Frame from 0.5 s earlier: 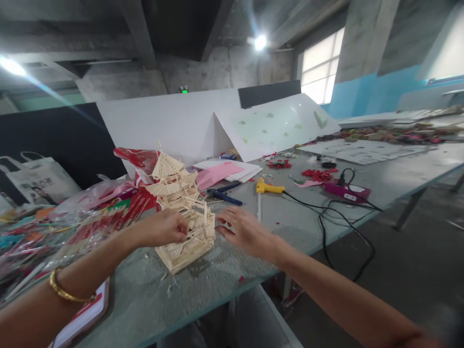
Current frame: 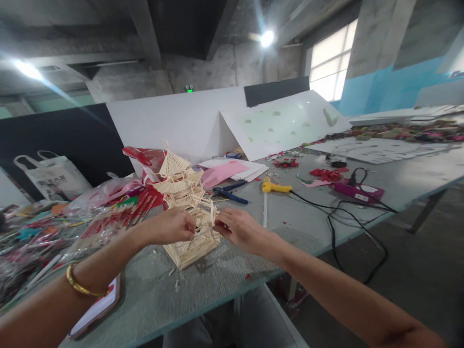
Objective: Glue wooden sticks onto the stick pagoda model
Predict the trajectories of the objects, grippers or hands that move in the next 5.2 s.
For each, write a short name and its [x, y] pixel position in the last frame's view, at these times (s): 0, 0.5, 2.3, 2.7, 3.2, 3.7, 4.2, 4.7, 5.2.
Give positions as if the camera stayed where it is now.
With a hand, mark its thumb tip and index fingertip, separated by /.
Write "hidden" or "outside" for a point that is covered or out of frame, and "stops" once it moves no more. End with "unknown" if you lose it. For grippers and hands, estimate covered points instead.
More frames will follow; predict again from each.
blue cutting pliers: [228, 192] [228, 192] [236, 184] [266, 263] [250, 259] [249, 255] [248, 251] [250, 206] [235, 204]
small wooden stick: hidden [220, 228] [163, 262] [186, 250] [211, 238] [216, 231] [218, 224] [217, 215] [216, 207]
left hand: [188, 235]/[190, 242] [216, 227]/[213, 236] [158, 265]/[161, 280] [207, 244]/[209, 259] [210, 240]/[215, 250] [211, 239]/[216, 236] [213, 233]/[217, 229] [224, 193]/[224, 202] [214, 212]/[212, 219]
right hand: [216, 228]/[219, 229] [224, 227]/[227, 231] [246, 196]/[246, 198] [293, 301]/[291, 294] [274, 293]/[275, 292] unknown

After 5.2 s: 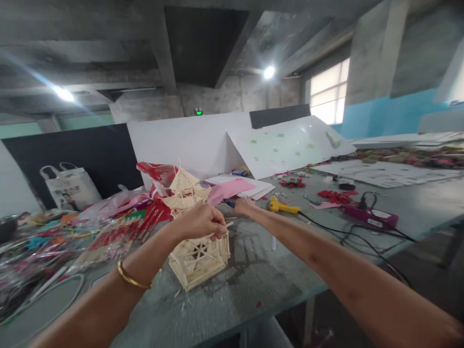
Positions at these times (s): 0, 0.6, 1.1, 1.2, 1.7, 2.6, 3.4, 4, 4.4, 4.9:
blue cutting pliers: [248, 223] [236, 220] [236, 220] [236, 220] [236, 220] [238, 212] [260, 232] [296, 263] [302, 278] [290, 268]
small wooden stick: [227, 225] hidden hidden hidden hidden hidden hidden [201, 263] [220, 255] [245, 246]
left hand: [225, 231]/[222, 237] [210, 247]/[206, 256] [210, 246]/[204, 255] [209, 246]/[205, 256] [209, 247]/[204, 256] [210, 250]/[204, 257] [209, 250]/[204, 259] [212, 251]/[205, 262] [216, 246]/[210, 258] [244, 253]/[244, 266]

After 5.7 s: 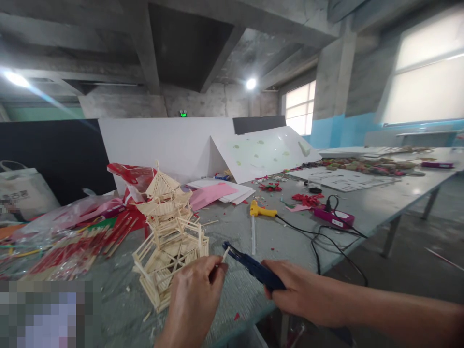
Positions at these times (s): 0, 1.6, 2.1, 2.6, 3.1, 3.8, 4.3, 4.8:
blue cutting pliers: [262, 274] [219, 204] [219, 208] [218, 211] [217, 212] [218, 216] hidden hidden
small wooden stick: [225, 255] hidden [201, 232] hidden hidden hidden hidden hidden
left hand: [222, 264]/[224, 267] [198, 198]/[197, 200] [197, 238]/[191, 245] [183, 265]/[182, 269] [186, 260]/[182, 267] [184, 258]/[178, 268] [182, 256]/[182, 266] [179, 257]/[179, 266]
right hand: [277, 296]/[271, 294] [209, 210]/[222, 215] unknown

